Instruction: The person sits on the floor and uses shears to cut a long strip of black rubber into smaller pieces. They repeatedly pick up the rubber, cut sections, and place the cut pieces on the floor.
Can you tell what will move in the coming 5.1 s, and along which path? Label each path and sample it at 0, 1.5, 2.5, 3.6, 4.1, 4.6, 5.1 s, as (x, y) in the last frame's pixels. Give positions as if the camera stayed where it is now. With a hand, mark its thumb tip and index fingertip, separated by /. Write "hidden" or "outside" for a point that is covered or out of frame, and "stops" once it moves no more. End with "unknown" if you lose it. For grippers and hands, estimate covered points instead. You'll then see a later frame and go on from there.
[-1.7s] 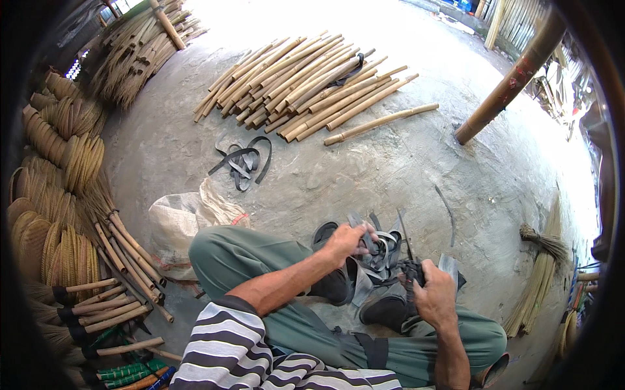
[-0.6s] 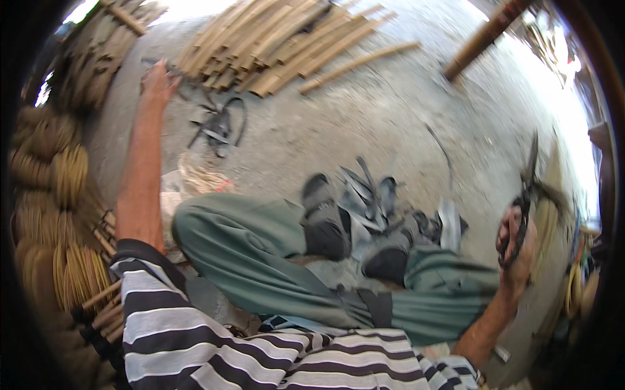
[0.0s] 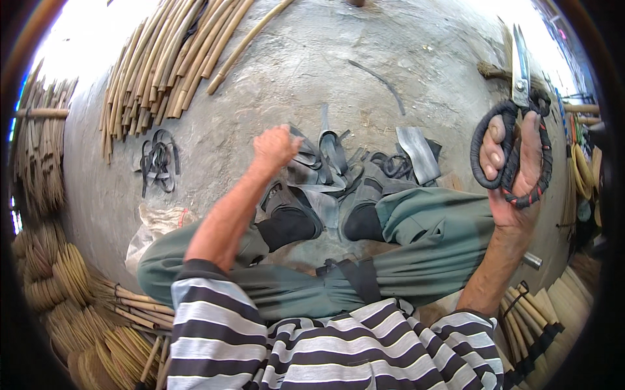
large shears with wrapped handles: (518, 112) (501, 116) (497, 118) (469, 118) (576, 142) (512, 214) (443, 173)
wide dark rubber piece: hidden (316, 193) (316, 193) (316, 193) (316, 193) (306, 162) (353, 135)
narrow black rubber strips: (305, 151) (111, 185) hidden hidden hidden hidden hidden
narrow black rubber strip: hidden (368, 152) (346, 156) (142, 180) hidden hidden hidden
left hand: (298, 141)/(284, 132) (93, 163)/(89, 149) (339, 182)/(335, 176) (122, 162)/(112, 146) (260, 179)/(272, 161) (292, 157)/(297, 152) (333, 157)/(335, 136)
right hand: (535, 112)/(503, 130) (499, 122)/(474, 151) (491, 126)/(469, 154) (459, 136)/(452, 153) (582, 149)/(555, 146) (501, 207)/(499, 215) (436, 181)/(443, 183)

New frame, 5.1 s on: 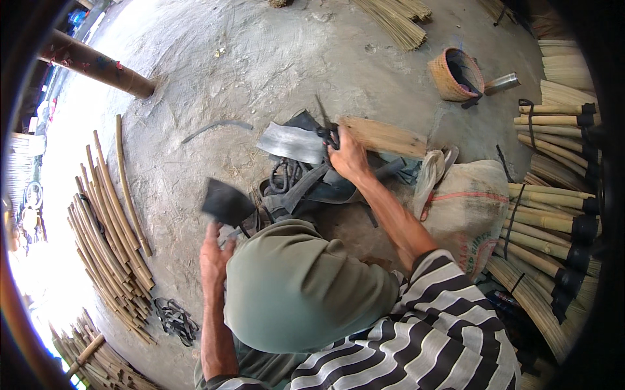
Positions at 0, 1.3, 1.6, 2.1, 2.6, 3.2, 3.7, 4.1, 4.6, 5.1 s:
large shears with wrapped handles: (328, 132) (280, 175) (245, 35) hidden (26, 126) (68, 112) (83, 218) (134, 257) (158, 294) (206, 308)
thick curved black rubber strip: (389, 170) (346, 172) (255, 134) (21, 192) (92, 235) (73, 164) (110, 276) (164, 313) (151, 323) (139, 339)
left hand: (229, 235)/(218, 218) (236, 288)/(234, 277) (238, 283)/(231, 271) (192, 252)/(181, 239) (217, 292)/(223, 274) (227, 269)/(235, 266) (161, 291)/(139, 278) (155, 288)/(166, 277) (141, 295)/(146, 284) (137, 309)/(140, 299)
right hand: (329, 145)/(338, 138) (300, 180)/(298, 166) (268, 62)/(280, 38) unknown

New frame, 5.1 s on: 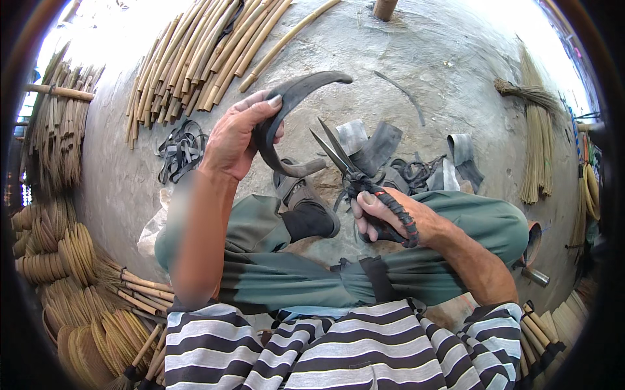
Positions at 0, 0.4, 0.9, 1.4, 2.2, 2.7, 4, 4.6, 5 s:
large shears with wrapped handles: (359, 182) (358, 179) (361, 176) (354, 185) (358, 192) (457, 117) (475, 113) (461, 121) (445, 118)
thick curved black rubber strip: (269, 119) (302, 158) (295, 163) (298, 170) (300, 185) (286, 150) (301, 141) (300, 153) (300, 150)
left hand: (275, 100)/(284, 101) (310, 150)/(319, 148) (311, 146)/(319, 147) (313, 161)/(318, 164) (318, 169)/(324, 173) (268, 95)/(267, 95) (300, 109)/(301, 108) (309, 139)/(302, 135) (318, 188)/(322, 180)
right hand: (354, 192)/(364, 221) (351, 190)/(358, 213) (352, 189)/(364, 216) (346, 197)/(357, 216) (349, 198)/(373, 227) (462, 108)/(441, 142) (467, 112)/(451, 142) (454, 120)/(442, 148) (430, 134)/(421, 161)

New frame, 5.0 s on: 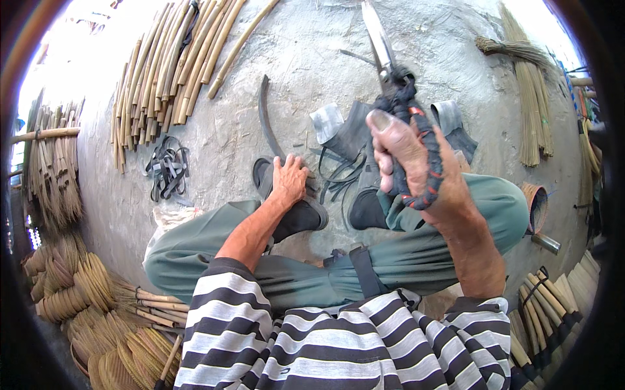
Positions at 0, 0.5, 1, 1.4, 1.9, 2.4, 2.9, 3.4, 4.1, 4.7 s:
large shears with wrapped handles: (394, 93) (369, 116) (332, 166) (331, 171) (332, 176) (333, 186) (391, 102) (495, 76) (508, 76) (531, 80)
thick curved black rubber strip: (275, 146) (274, 121) (216, 162) (252, 168) (255, 173) (255, 176) (316, 172) (354, 143) (338, 132) (378, 109)
left hand: (299, 182)/(303, 172) (286, 114)/(289, 118) (249, 115)/(261, 120) (278, 137)/(286, 144) (279, 143)/(288, 150) (283, 153)/(292, 160) (328, 172)/(325, 173) (354, 120)/(350, 109) (309, 159)/(311, 153) (287, 35)/(282, 31)
right hand: (374, 117)/(375, 149) (357, 138)/(365, 171) (325, 187)/(352, 180) (329, 193)/(351, 177) (334, 195)/(351, 177) (329, 205)/(351, 195) (376, 125)/(380, 139) (527, 80)/(465, 112) (535, 83)/(477, 112) (548, 73)/(506, 100)

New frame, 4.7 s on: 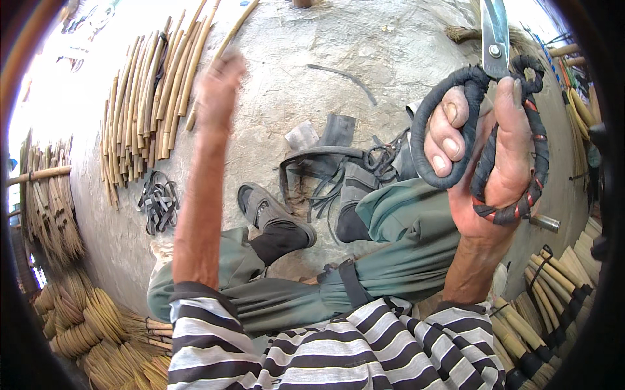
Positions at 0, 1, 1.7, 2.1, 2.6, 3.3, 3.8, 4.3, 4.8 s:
large shears with wrapped handles: (493, 83) (451, 185) (549, 183) (451, 195) (501, 198) (545, 159) hidden outside (254, 69)
thick curved black rubber strip: (317, 152) (359, 146) (363, 140) stops
long thin ragged rubber strip: hidden hidden (476, 206) (476, 206) (485, 202) hidden hidden (239, 213) (230, 186)
curved light grey rubber piece: (419, 155) (419, 155) (522, 167) (429, 179) (429, 179) (429, 179) hidden hidden hidden
left hand: (243, 67)/(239, 62) (321, 128)/(321, 136) (328, 178)/(330, 181) (322, 191)/(324, 193) (319, 189)/(322, 191) (333, 127)/(338, 122) (399, 152)/(390, 121) (186, 130)/(220, 124) (174, 144)/(183, 104)
right hand: (515, 69)/(463, 113) (442, 185)/(447, 188) (530, 174)/(529, 175) (446, 204)/(454, 202) (488, 198)/(492, 196) unknown

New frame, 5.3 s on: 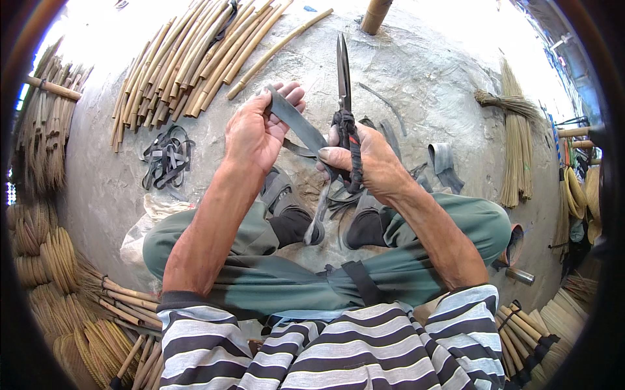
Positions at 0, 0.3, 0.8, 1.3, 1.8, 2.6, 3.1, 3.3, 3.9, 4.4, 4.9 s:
large shears with wrapped handles: (345, 119) (302, 187) (439, 88) (455, 92) (449, 92) (323, 163) (399, 88) (434, 58) outside outside (363, 24)
long thin ragged rubber strip: (298, 125) (270, 126) (264, 107) (243, 118) (247, 110) (286, 89) (345, 62) (355, 43) (314, 46) (282, 100) (277, 37)
left hand: (266, 92)/(280, 85) (244, 93)/(256, 90) (205, 66)/(216, 60) (162, 73)/(177, 62) (175, 75)/(191, 67) (234, 90)/(252, 80) (281, 121)/(290, 119) (298, 114)/(302, 104) (275, 65)/(287, 55) (307, 21)/outside outside
right hand: (320, 155)/(329, 148) (301, 204)/(306, 191) (421, 95)/(411, 105) (438, 92)/(433, 99) (430, 94)/(424, 99) (332, 154)/(313, 200) (407, 85)/(381, 120) (457, 52)/(409, 93) unknown

